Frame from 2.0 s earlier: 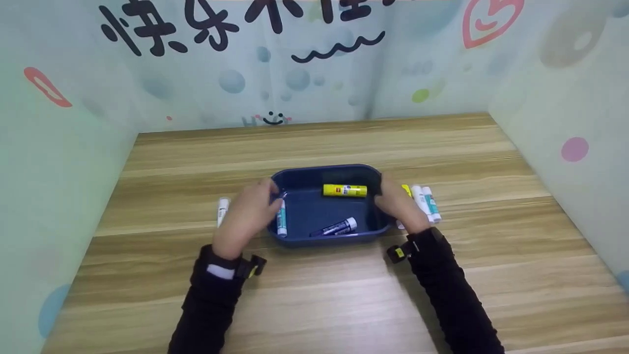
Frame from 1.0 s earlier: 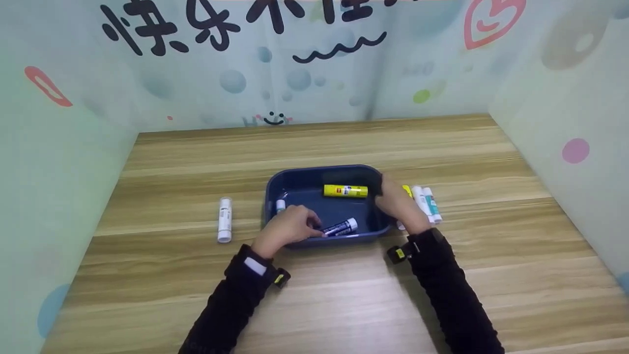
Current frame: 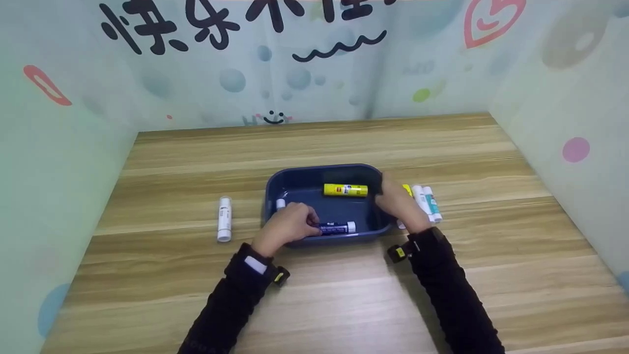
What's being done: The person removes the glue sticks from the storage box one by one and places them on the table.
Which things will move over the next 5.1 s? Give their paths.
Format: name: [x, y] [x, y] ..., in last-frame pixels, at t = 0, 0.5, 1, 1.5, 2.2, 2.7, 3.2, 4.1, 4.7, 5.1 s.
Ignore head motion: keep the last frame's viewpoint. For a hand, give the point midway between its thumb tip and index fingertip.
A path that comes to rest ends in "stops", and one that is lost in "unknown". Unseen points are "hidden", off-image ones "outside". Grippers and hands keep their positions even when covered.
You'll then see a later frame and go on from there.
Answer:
dark purple glue stick: [333, 228] [326, 218] [322, 204] [318, 199] [271, 196] [247, 208] [247, 219] [242, 216] stops
left hand: [318, 222] [311, 214] [313, 195] [312, 176] [265, 155] [251, 184] [246, 197] [245, 192] [271, 171] [312, 194]

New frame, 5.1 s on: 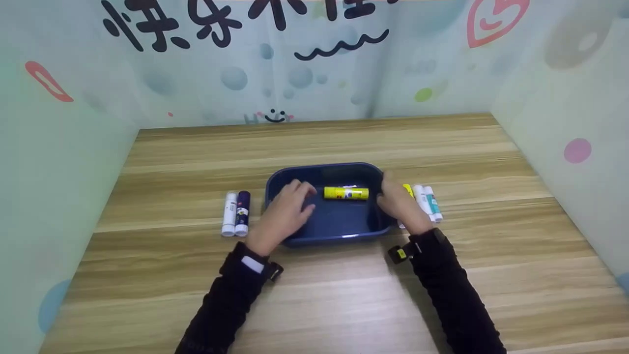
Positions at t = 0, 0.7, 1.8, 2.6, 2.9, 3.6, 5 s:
yellow glue stick: [346, 193] [348, 207] [350, 204] [293, 191] [269, 190] [210, 205] [216, 215]
left hand: [313, 193] [330, 199] [331, 195] [295, 157] [277, 155] [217, 181] [217, 185]

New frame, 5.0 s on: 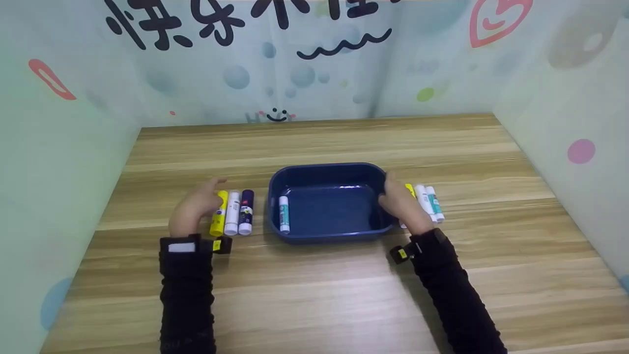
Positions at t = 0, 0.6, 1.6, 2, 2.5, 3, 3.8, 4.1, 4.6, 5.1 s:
white and teal glue stick: [284, 213] [284, 213] [299, 194] [286, 188] [248, 183] [211, 198] [201, 214] [203, 214] [208, 214] [199, 215]
left hand: [220, 184] [286, 184] [300, 198] [291, 186] [249, 182] [213, 191] [200, 208] [201, 208] [205, 198] [232, 182]

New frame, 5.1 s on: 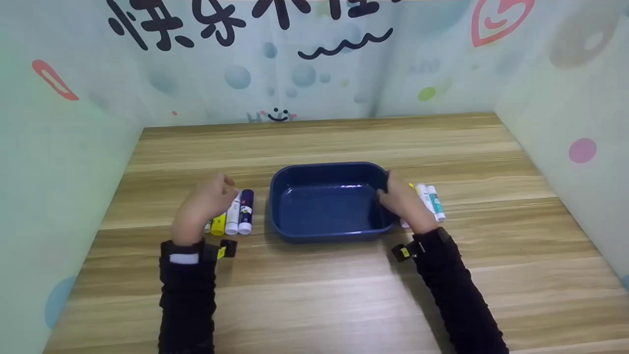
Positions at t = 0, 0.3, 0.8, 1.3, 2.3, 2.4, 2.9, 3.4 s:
dark blue storage box: [332, 201] [332, 201] [333, 201] [332, 198] [327, 175] [326, 174] [324, 165] [324, 162]
left hand: [234, 181] [257, 202] [270, 218] [270, 213] [272, 181] [271, 179] [270, 167] [269, 167]
right hand: [382, 175] [383, 180] [393, 200] [389, 192] [383, 163] [381, 162] [377, 161] [376, 159]

